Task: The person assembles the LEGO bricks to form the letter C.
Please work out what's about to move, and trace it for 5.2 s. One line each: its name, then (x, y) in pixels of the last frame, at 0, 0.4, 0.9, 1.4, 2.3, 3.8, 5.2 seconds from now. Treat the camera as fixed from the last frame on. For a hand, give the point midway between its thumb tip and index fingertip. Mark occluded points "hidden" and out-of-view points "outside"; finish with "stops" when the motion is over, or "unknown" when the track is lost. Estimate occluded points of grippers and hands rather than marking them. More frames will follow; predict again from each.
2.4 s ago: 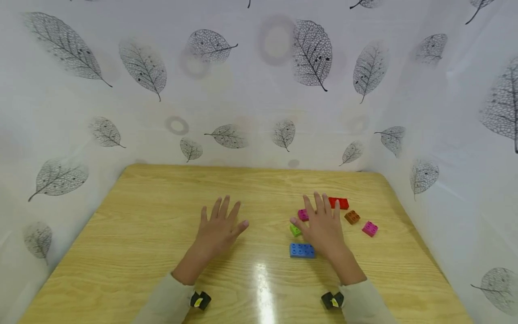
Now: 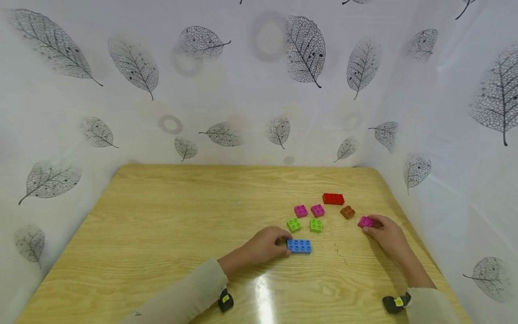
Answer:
square pink LEGO brick: (365, 222) (362, 226) (345, 236) (321, 244) (309, 250) stops
left hand: (292, 247) (293, 248) (294, 251) (289, 253) (286, 254) (285, 254) (291, 225)
right hand: (366, 223) (362, 227) (344, 236) (321, 246) (308, 251) (303, 252) (303, 250)

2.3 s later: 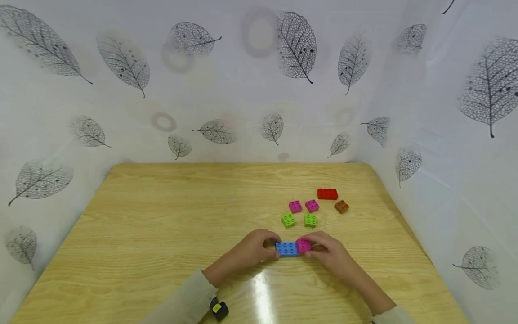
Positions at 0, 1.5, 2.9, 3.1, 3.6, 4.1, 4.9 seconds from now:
square lime green LEGO brick: (288, 221) (288, 221) (288, 221) (289, 220) (289, 220) (288, 222) (277, 235)
left hand: (281, 250) (280, 250) (286, 221) (288, 220) (292, 222) (290, 223) (280, 235)

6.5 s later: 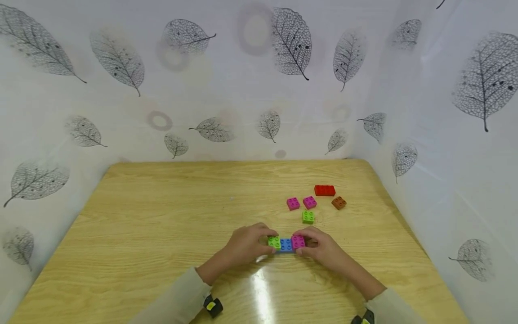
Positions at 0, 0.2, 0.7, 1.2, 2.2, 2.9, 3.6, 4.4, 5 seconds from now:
square pink LEGO brick: (293, 203) (293, 203) (293, 203) (293, 203) (293, 203) (293, 204) (291, 206) (278, 225) (272, 238)
left hand: (277, 244) (277, 244) (278, 244) (283, 226) (294, 199) (296, 204) (294, 208) (282, 227) (276, 243)

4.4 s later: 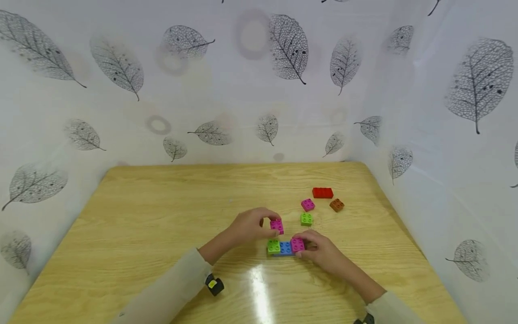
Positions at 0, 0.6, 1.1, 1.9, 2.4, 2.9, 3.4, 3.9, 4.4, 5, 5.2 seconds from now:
square pink LEGO brick: (277, 227) (271, 240) (273, 242) stops
left hand: (281, 229) (275, 244) (278, 246) (279, 246) (278, 246) (278, 246) (278, 236) (291, 214) (303, 213) (308, 218) (309, 219)

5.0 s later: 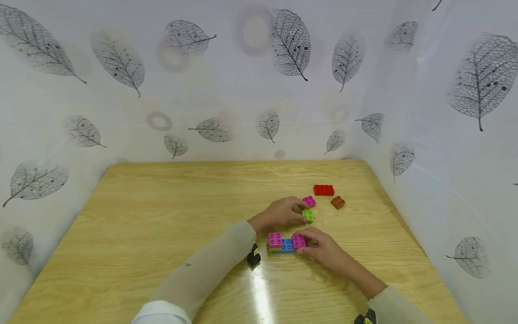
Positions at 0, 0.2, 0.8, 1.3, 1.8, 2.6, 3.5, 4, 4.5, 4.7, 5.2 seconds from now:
square lime green LEGO brick: (308, 216) (307, 216) (306, 215) (295, 215) (280, 218) (273, 232) (275, 235) stops
left hand: (309, 216) (310, 217) (309, 216) (298, 216) (283, 219) (277, 235) (279, 238) (280, 238) (279, 221) (282, 214) (292, 205)

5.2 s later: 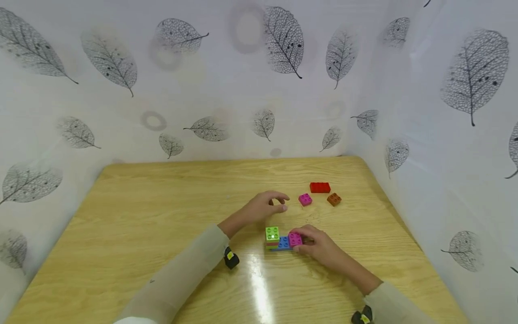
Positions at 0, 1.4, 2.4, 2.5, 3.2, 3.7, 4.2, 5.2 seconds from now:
square pink LEGO brick: (305, 200) (305, 200) (304, 200) (303, 201) (294, 201) (287, 200) (277, 206) (270, 228)
left hand: (288, 203) (305, 193) (304, 201) (303, 202) (296, 202) (290, 201) (280, 207) (273, 229)

